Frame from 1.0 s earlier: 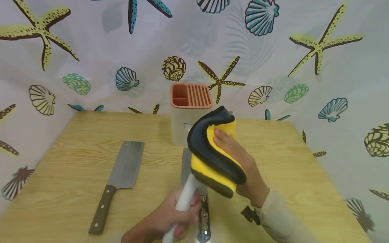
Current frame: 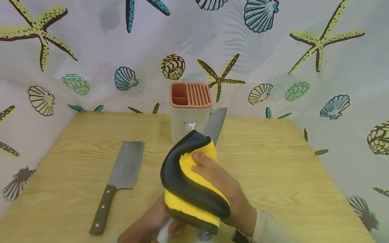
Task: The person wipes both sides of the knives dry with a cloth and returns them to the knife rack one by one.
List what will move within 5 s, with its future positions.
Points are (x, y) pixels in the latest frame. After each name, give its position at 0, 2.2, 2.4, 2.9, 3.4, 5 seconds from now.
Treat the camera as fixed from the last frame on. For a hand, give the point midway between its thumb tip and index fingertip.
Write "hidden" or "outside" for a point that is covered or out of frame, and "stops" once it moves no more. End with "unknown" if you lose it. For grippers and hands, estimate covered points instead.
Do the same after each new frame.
yellow and dark grey cloth: (191, 182) hidden (230, 162) (248, 158) (245, 159) (239, 160)
white-handled knife: (210, 134) (201, 177) (196, 181) (162, 185) (157, 182) (160, 185)
left hand: (189, 202) (200, 198) (198, 193) (163, 190) (160, 192) (116, 198)

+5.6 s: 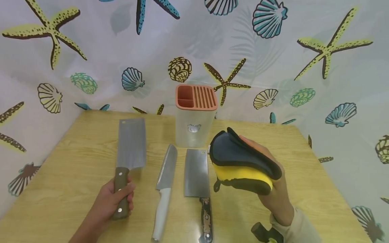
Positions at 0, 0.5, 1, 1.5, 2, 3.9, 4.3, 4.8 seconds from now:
yellow and dark grey cloth: (243, 162) (225, 152) (190, 176) (211, 147) (259, 125) (202, 185) (217, 160) (217, 169)
large cleaver with olive-brown handle: (128, 157) (175, 156) (210, 130) (200, 184) (202, 168) (217, 130) (195, 193) (210, 171)
left hand: (139, 179) (177, 193) (190, 201) (195, 205) (194, 203) (196, 200) (202, 206) (197, 211)
right hand: (245, 150) (222, 144) (192, 171) (213, 145) (254, 130) (203, 181) (219, 156) unknown

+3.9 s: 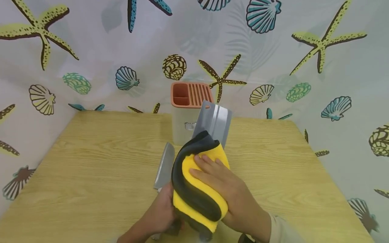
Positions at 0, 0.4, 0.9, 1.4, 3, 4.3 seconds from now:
yellow and dark grey cloth: (198, 184) (212, 158) (213, 167) (213, 178) (216, 172) (193, 198)
large cleaver with olive-brown handle: (211, 128) (190, 192) (206, 169) (218, 129) (187, 189) (213, 146)
left hand: (193, 198) (199, 204) (195, 209) (194, 204) (197, 194) (200, 200)
right hand: (199, 179) (215, 154) unknown

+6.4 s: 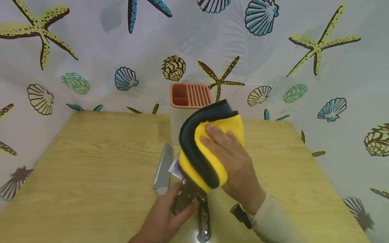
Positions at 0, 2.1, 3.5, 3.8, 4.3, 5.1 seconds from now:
yellow and dark grey cloth: (208, 145) (245, 138) (253, 135) (264, 138) (258, 141) (255, 142)
large cleaver with olive-brown handle: (187, 184) (199, 165) (173, 145) (141, 155) (135, 166) (135, 173)
left hand: (196, 194) (199, 201) (176, 184) (151, 183) (144, 189) (144, 193)
right hand: (207, 145) (236, 141) (257, 124) (261, 128) (255, 130) (251, 130)

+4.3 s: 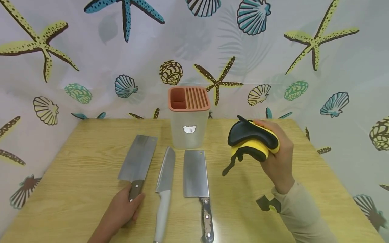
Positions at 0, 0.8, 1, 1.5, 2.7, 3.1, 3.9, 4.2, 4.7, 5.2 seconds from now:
yellow and dark grey cloth: (252, 140) (248, 140) (247, 138) (254, 136) (251, 158) stops
large cleaver with olive-brown handle: (136, 170) (137, 177) (138, 177) (138, 179) (140, 183) stops
small cleaver with dark patterned handle: (199, 190) (199, 190) (199, 190) (199, 190) (199, 190) (199, 190) (199, 190) (184, 188) (185, 189) (221, 145)
left hand: (145, 192) (145, 197) (143, 197) (144, 199) (141, 172) (158, 130) (181, 106) stops
right hand: (251, 129) (248, 130) (249, 129) (258, 132) (230, 167) (214, 182) (199, 196) (199, 200) (201, 197) (235, 146)

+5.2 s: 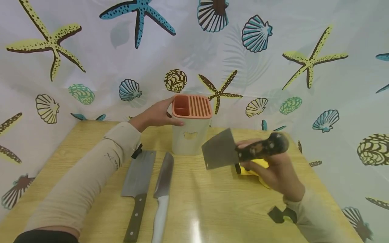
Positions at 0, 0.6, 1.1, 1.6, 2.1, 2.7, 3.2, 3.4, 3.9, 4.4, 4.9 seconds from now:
white-handled knife: (162, 194) (162, 194) (162, 194) (162, 194) (162, 194) (162, 194) (162, 194) (162, 194) (161, 192) (172, 191) (199, 144)
small cleaver with dark patterned handle: (236, 150) (234, 67) (222, 76) (216, 88) (211, 95) (209, 98) stops
right hand: (240, 153) (236, 71) (222, 81) (214, 95) (207, 107) (211, 105) (178, 163) (172, 182) (162, 198) (174, 196) (198, 147)

